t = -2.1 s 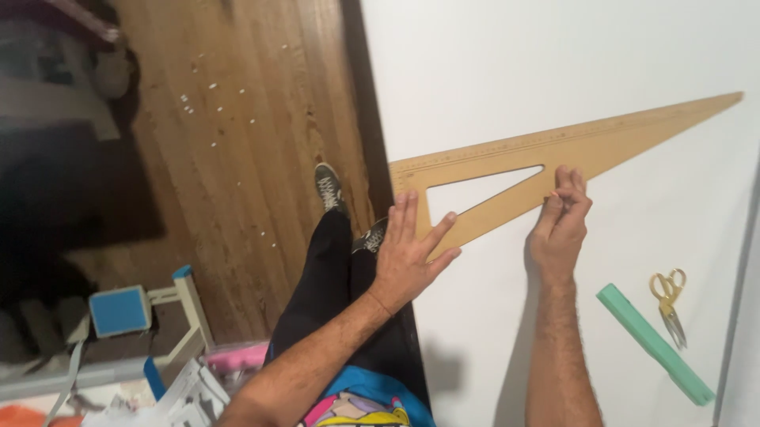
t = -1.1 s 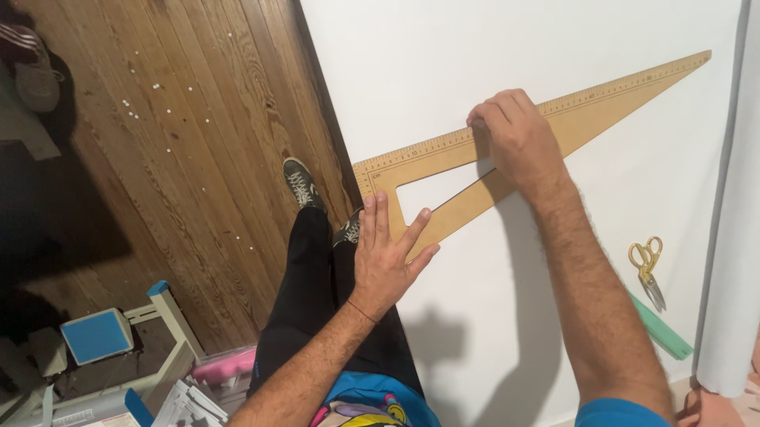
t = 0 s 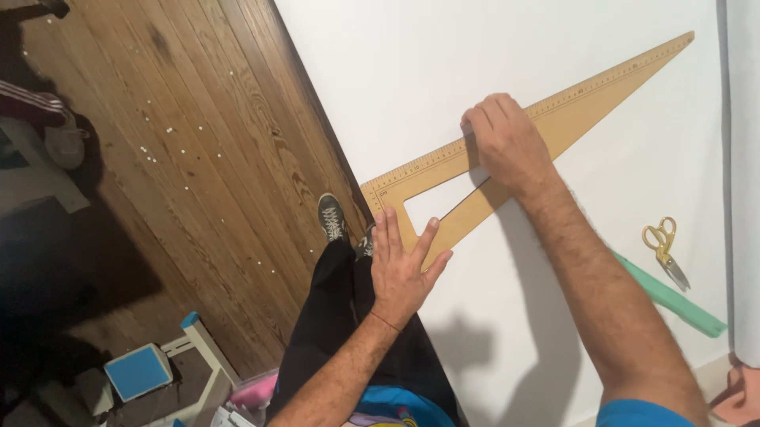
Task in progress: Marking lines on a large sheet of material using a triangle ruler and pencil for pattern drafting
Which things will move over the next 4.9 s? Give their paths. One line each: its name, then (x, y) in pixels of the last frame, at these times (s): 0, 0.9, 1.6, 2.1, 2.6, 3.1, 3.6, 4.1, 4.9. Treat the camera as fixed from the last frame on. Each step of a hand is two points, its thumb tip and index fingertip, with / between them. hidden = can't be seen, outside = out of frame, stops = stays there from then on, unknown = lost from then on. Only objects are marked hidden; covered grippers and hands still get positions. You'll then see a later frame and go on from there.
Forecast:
wooden triangle ruler: (473, 164) (516, 200) (517, 227) (515, 231) (511, 234) (505, 234) (500, 235) (526, 235) (541, 290)
small red marking pencil: hidden (524, 227) (529, 251) (528, 256) (509, 206) (492, 203) hidden hidden (551, 308)
left hand: (451, 250)/(437, 218) (475, 292)/(463, 265) (477, 313)/(465, 289) (474, 315)/(464, 293) (477, 314)/(468, 292) (475, 312)/(466, 290) (475, 312)/(466, 290) (479, 317)/(470, 293) (499, 368)/(488, 348)
right hand: (478, 120)/(472, 121) (525, 225)/(529, 221) (533, 251)/(535, 247) (533, 256)/(536, 254) (511, 208)/(509, 204) (498, 200)/(498, 199) (497, 190)/(497, 192) (536, 246)/(540, 242) (548, 309)/(553, 305)

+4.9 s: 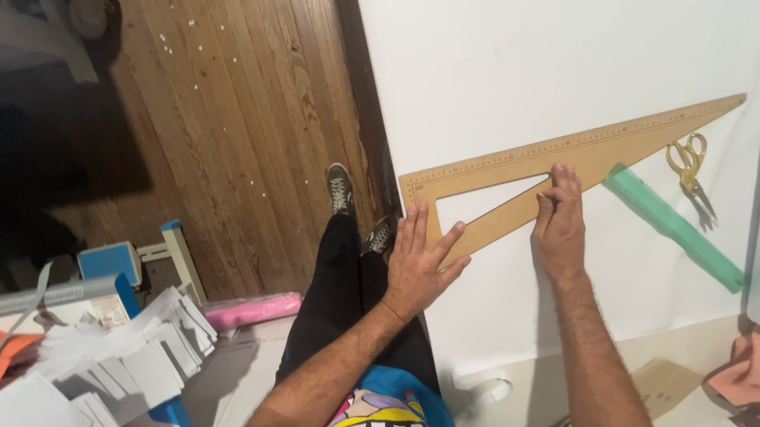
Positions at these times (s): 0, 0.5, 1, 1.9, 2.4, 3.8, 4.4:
wooden triangle ruler: (534, 166) (532, 180) (527, 183) (513, 185) (514, 184) (546, 255) (545, 259)
small red marking pencil: (541, 195) (539, 205) (531, 153) hidden hidden (548, 268) (549, 270)
left hand: (470, 258)/(462, 225) (470, 266)/(462, 236) (471, 268)/(467, 238) (471, 266)/(465, 236) (471, 267)/(464, 236) (479, 336)/(476, 310) (478, 338)/(476, 312)
right hand: (538, 194)/(544, 193) (536, 206)/(543, 205) (534, 153)/(531, 152) (516, 146)/(514, 146) (520, 145)/(513, 144) (546, 265)/(553, 266) (547, 270)/(553, 270)

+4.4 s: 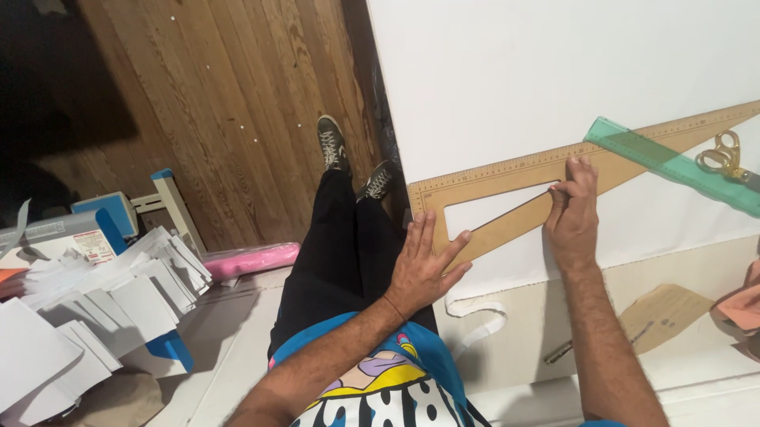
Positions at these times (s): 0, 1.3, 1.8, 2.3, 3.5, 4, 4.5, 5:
wooden triangle ruler: (549, 174) (526, 183) (524, 184) (542, 193) (545, 254) (546, 257) (547, 258) (534, 263)
small red marking pencil: (552, 189) hidden hidden hidden (545, 261) (545, 264) hidden hidden
left hand: (474, 263)/(471, 233) (473, 265)/(473, 235) (473, 265)/(472, 235) (476, 287)/(477, 254) (463, 351)/(472, 314) stops
right hand: (550, 188)/(557, 188) (526, 153)/(527, 150) (530, 149)/(526, 147) (545, 197)/(554, 198) (543, 256)/(550, 257) (544, 259)/(550, 260) (545, 261)/(552, 260) (523, 237)/(528, 234)

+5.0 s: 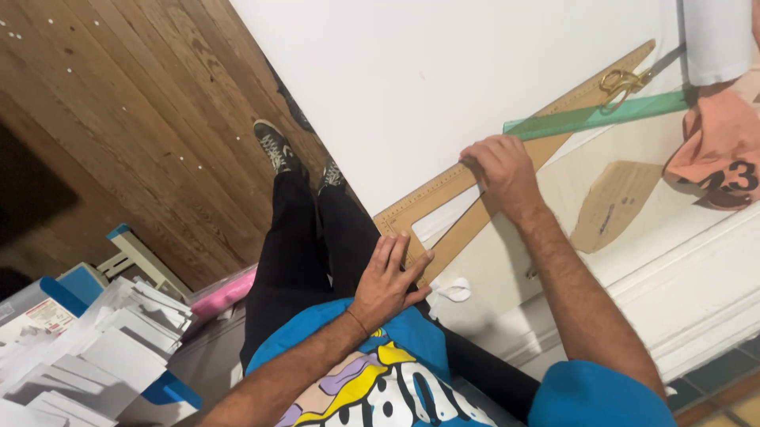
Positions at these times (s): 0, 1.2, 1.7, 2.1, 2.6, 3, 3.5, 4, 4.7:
wooden triangle ruler: (477, 180) (492, 166) (483, 150) (336, 120) outside outside outside outside outside
left hand: (437, 285)/(435, 251) (429, 291)/(440, 256) (389, 273)/(398, 261) (98, 222)/(106, 198) unknown
right hand: (460, 159)/(463, 153) (511, 144)/(510, 141) (539, 130)/(541, 127) (533, 108)/(529, 109) outside outside outside outside outside

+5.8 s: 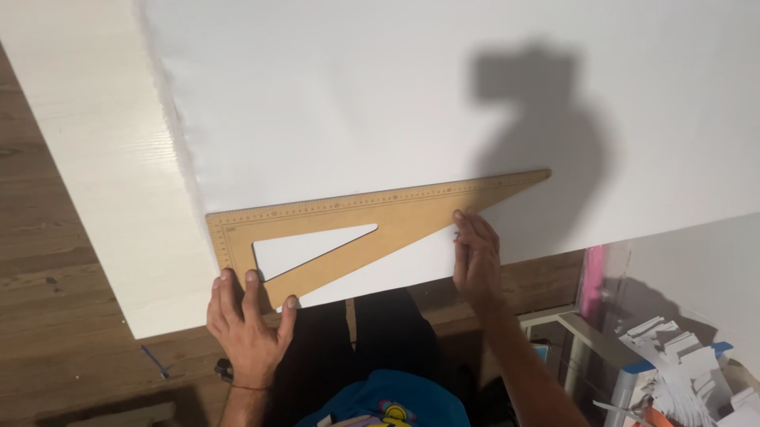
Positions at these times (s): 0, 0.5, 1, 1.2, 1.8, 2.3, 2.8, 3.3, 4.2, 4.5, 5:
wooden triangle ruler: (350, 223) (353, 218) (357, 225) (353, 226) (352, 228) (343, 236) (318, 249) (319, 240) (338, 221) (351, 222) (347, 226)
small red marking pencil: (457, 236) (455, 231) (450, 233) (448, 234) hidden hidden hidden hidden (309, 139) (477, 149) (468, 178)
left hand: (293, 297)/(250, 273) (293, 298)/(250, 273) (290, 301)/(246, 278) (299, 297)/(231, 271) (300, 288)/(236, 262) (298, 287)/(238, 258) (291, 290)/(230, 262) (295, 289)/(234, 260) (306, 283)/(245, 254) (307, 281)/(249, 252) (311, 286)/(250, 258)
right hand: (461, 237)/(458, 223) (460, 235)/(454, 236) (450, 233)/(447, 229) (454, 234)/(450, 237) (463, 236)/(458, 234) (235, 210)/(237, 204) (228, 202)/(231, 193) (352, 187)/(355, 182) (325, 145)/(311, 135) (478, 153)/(478, 149) (466, 177)/(460, 175)

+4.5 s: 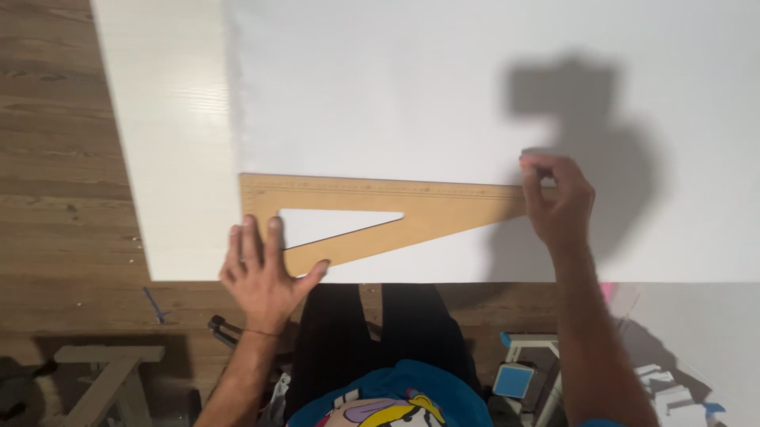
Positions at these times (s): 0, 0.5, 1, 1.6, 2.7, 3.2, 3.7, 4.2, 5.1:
wooden triangle ruler: (380, 209) (374, 212) (374, 211) (378, 212) (530, 220) (533, 212) stops
small red marking pencil: (522, 161) (506, 189) hidden hidden hidden hidden hidden hidden hidden
left hand: (325, 258)/(276, 218) (328, 264)/(276, 224) (324, 260)/(270, 218) (320, 265)/(270, 224) (476, 269)/(439, 231) (479, 263)/(446, 225) stops
right hand: (523, 165)/(523, 162) (505, 187)/(498, 184) (439, 180)/(436, 178) (311, 216)/(305, 214) (555, 248)/(552, 245) (560, 244)/(557, 241) (564, 243)/(559, 241) (561, 244)/(559, 242) (562, 188)/(561, 187)

